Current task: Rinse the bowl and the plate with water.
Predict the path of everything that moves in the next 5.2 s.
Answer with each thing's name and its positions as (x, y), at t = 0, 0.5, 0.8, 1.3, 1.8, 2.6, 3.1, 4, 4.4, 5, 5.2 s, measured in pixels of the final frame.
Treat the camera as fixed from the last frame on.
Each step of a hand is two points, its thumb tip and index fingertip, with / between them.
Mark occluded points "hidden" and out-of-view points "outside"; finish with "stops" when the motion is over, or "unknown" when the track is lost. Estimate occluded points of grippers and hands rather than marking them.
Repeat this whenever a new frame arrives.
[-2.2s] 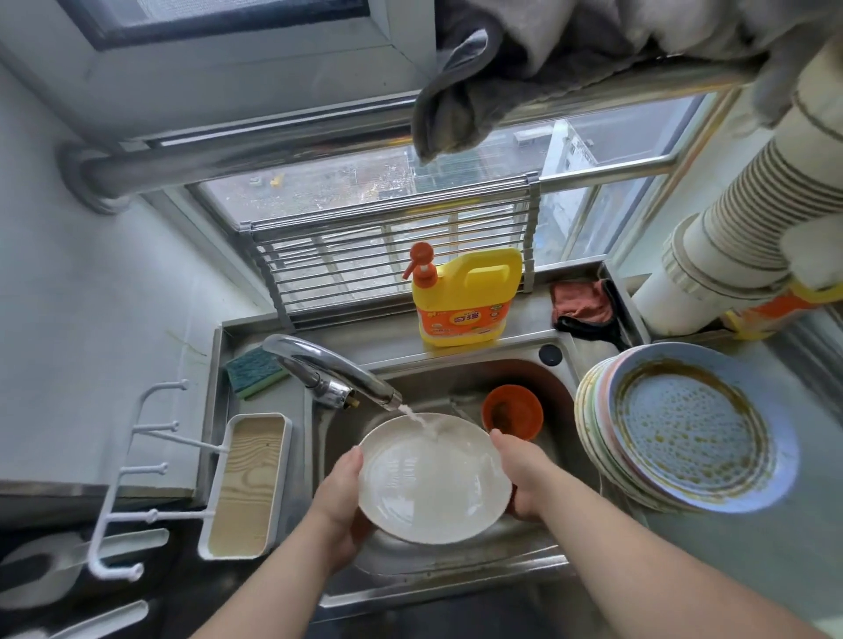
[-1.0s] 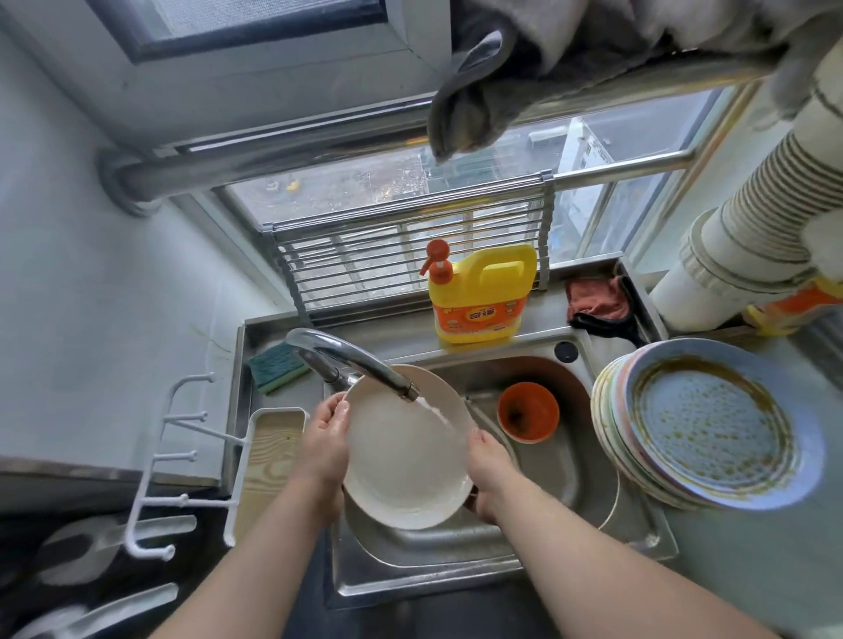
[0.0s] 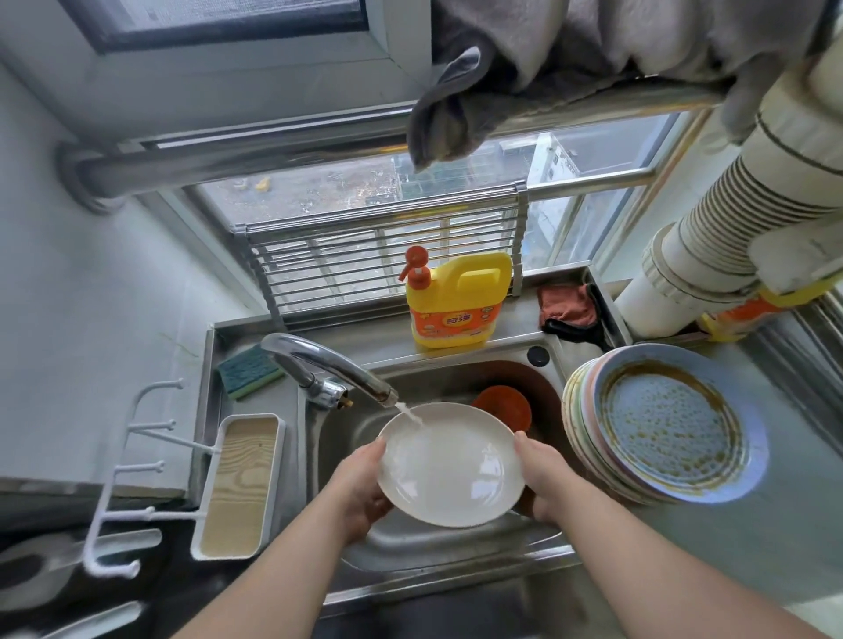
white plate: (450, 464) (407, 436) (416, 424) (399, 440) (397, 433) (445, 466) (387, 482) (471, 459) (383, 469) (474, 466) (474, 456)
left hand: (391, 440)/(403, 451) (366, 443)/(355, 442) (402, 412)/(432, 419) (344, 463)/(363, 458) (342, 461)/(359, 460) (370, 462)/(388, 467) (326, 467)/(350, 468) (408, 437)/(438, 465) (324, 462)/(369, 485) (404, 478)/(432, 443) (410, 478)/(434, 426)
right hand: (510, 433)/(495, 450) (456, 391)/(444, 388) (434, 445)/(428, 421) (455, 425)/(467, 416) (439, 406)/(436, 406) (514, 452)/(490, 439) (447, 438)/(435, 452) (516, 409)/(515, 401) (419, 412)/(418, 407) (522, 436)/(554, 423) (522, 453)/(526, 454)

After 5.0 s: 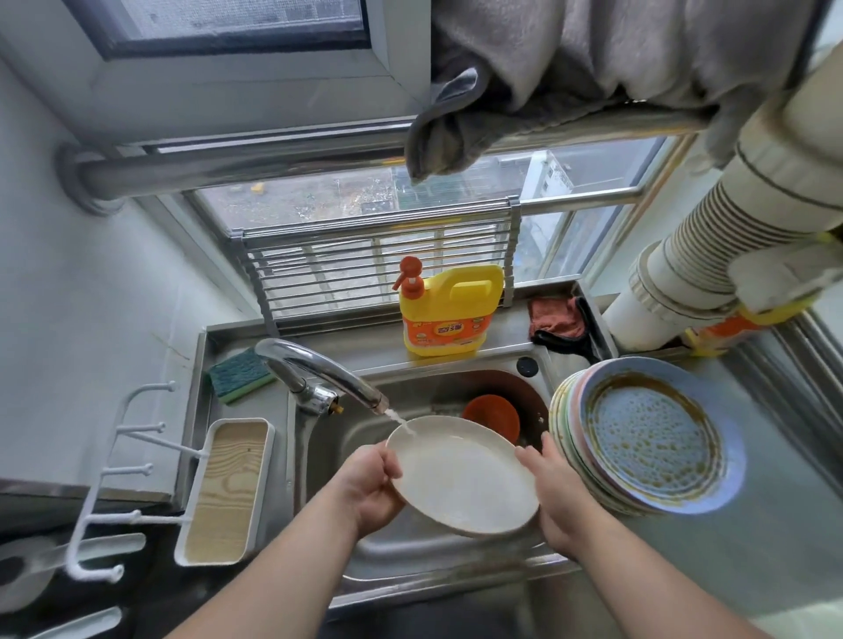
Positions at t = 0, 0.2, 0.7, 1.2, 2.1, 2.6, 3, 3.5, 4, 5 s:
white plate: (462, 474) (463, 464) (380, 429) (457, 415) (472, 464) (766, 465) (775, 520) (748, 494) (770, 499) (770, 499)
blue plate: (660, 435) (660, 435) (660, 435) (660, 435) (660, 435) (660, 435) (660, 435) (660, 435) (670, 432) (405, 493)
left hand: (392, 485)/(421, 451) (399, 485)/(424, 433) (311, 428)/(341, 429) (378, 421)/(421, 437) (423, 483)/(430, 485) (738, 457)/(751, 454) (754, 532)/(731, 503) (777, 548)/(785, 561) (595, 454)/(583, 454) (338, 447)/(368, 469)
right hand: (510, 446)/(541, 433) (510, 462)/(513, 463) (450, 393)/(431, 401) (501, 366)/(490, 376) (544, 443)/(522, 432) outside outside outside (755, 446)/(752, 431) (461, 491)/(453, 494)

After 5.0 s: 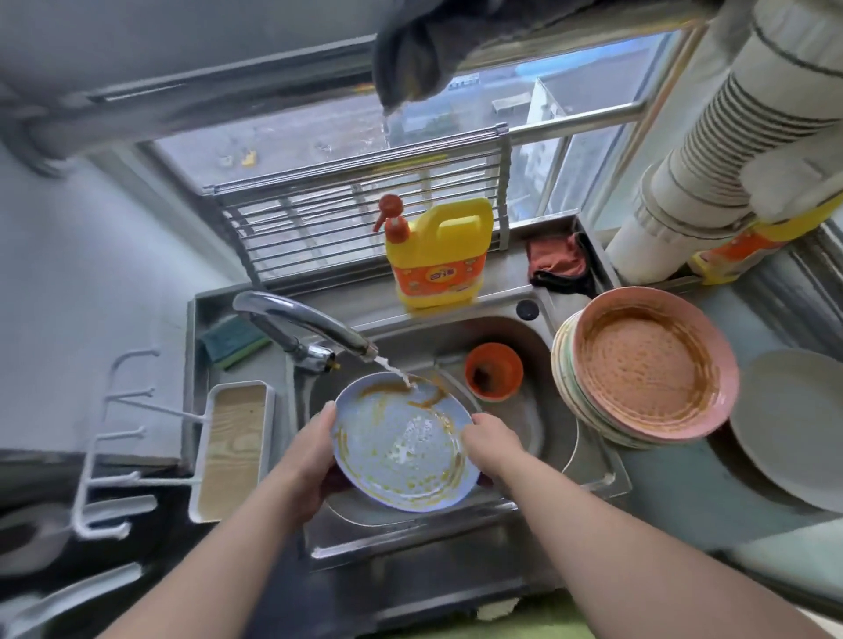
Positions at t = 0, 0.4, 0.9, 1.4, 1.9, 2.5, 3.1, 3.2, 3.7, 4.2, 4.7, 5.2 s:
blue plate: (406, 441) (381, 413) (455, 390) (415, 430) (401, 421) (446, 392) (374, 400) (372, 409) (435, 419) (414, 388) (413, 393) (436, 426)
left hand: (335, 401)/(368, 422) (324, 417)/(342, 425) (397, 416)/(421, 411) (349, 409)/(375, 423) (340, 426)/(362, 419) (370, 395)/(408, 392) (322, 358)/(334, 360) (309, 367)/(326, 366) (383, 429)/(402, 421) (331, 378)/(373, 376) (333, 382)/(366, 379) (384, 447)/(402, 447)
right hand: (462, 436)/(455, 440) (445, 382)/(432, 380) (488, 331)/(481, 330) (478, 436)/(464, 432) (456, 387)/(442, 387) (511, 349)/(492, 348) (421, 392)/(409, 398) (424, 397)/(410, 402) (486, 361)/(472, 371) (481, 353)/(458, 360) (470, 352)/(451, 357) (500, 392)/(492, 404)

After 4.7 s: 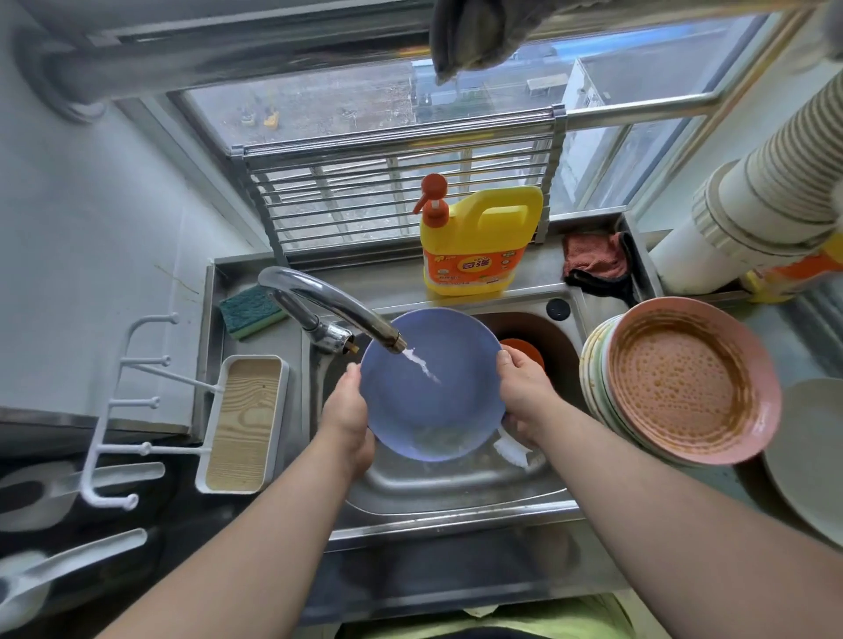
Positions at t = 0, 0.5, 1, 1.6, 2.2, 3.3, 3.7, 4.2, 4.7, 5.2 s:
blue plate: (432, 385) (453, 421) (424, 419) (405, 389) (462, 368) (427, 400) (465, 402) (452, 400) (437, 371) (417, 372)
left hand: (351, 366)/(385, 365) (397, 436)/(415, 438) (363, 412)/(383, 410) (345, 416)/(363, 395) (388, 363)/(419, 362) (402, 422)/(415, 433) (394, 391)/(419, 406) (412, 350)/(432, 349) (363, 376)/(374, 373) (358, 386)/(371, 385)
right hand: (497, 349)/(476, 352) (524, 394)/(513, 405) (476, 399)/(469, 403) (461, 347)/(453, 342) (524, 320)/(507, 319) (480, 328)/(493, 377) (533, 349)/(516, 379) (498, 390)/(477, 408) (482, 350)/(489, 372) (453, 330)/(466, 359)

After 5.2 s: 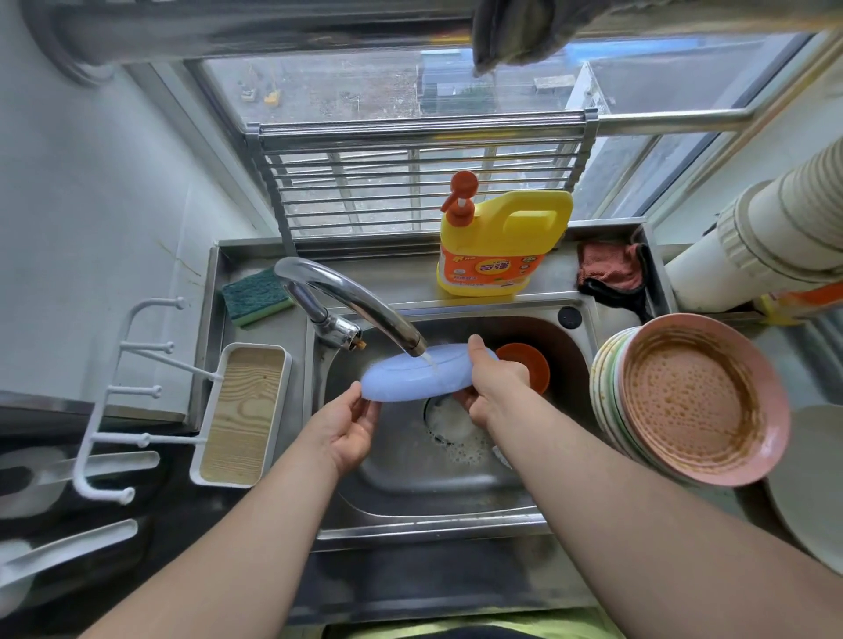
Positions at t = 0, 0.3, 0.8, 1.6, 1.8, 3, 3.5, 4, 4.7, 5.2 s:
blue plate: (424, 373) (470, 369) (423, 405) (477, 398) (474, 389) (457, 452) (521, 442) outside (824, 487) (837, 488)
left hand: (363, 383)/(377, 383) (411, 365)/(423, 366) (367, 409)/(397, 411) (393, 374)/(428, 385) (409, 371)/(436, 369) (418, 481)/(427, 491) (481, 448)/(486, 476) (832, 468)/(824, 442) (786, 490)/(768, 465) (634, 371)/(614, 358)
right hand: (464, 332)/(475, 362) (525, 349)/(525, 375) (473, 355)/(463, 361) (565, 359)/(535, 369) (552, 368)/(529, 379) (535, 426)/(524, 435) (626, 399)/(607, 410) outside outside (784, 405)/(780, 390)

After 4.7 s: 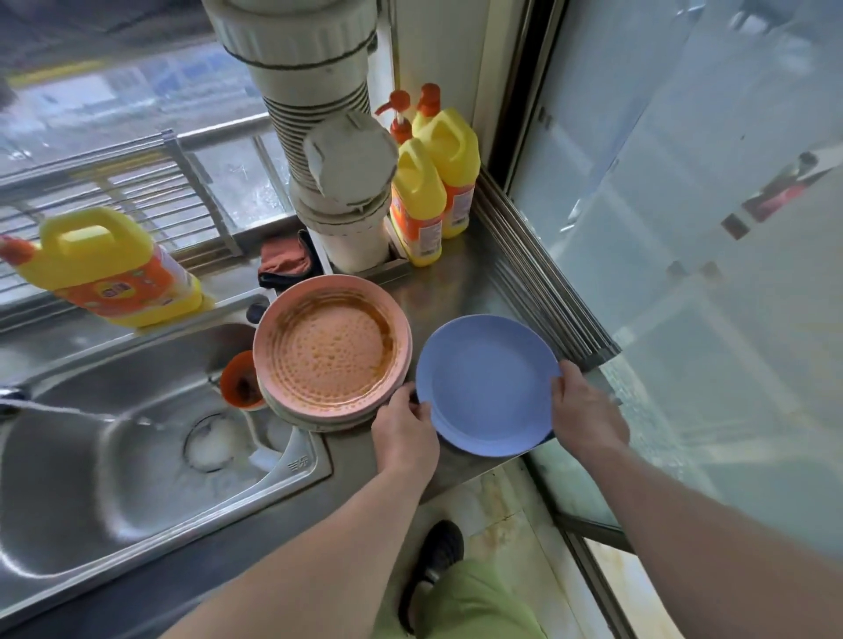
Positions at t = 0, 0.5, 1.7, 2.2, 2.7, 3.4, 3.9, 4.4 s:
pink plate: (332, 347) (330, 346) (44, 452) (64, 419) (136, 437) (27, 451) (77, 444) (60, 452)
left hand: (418, 399)/(414, 383) (259, 343)/(249, 337) outside (9, 470)/(43, 452) (66, 454)/(78, 460) outside (10, 472)/(27, 470) outside
right hand: (563, 375)/(561, 375) (386, 329)/(397, 317) (134, 417)/(142, 433) (90, 351)/(102, 353) (205, 398)/(212, 411) (104, 443)/(108, 434) (131, 386)/(123, 375) (121, 405)/(138, 406)

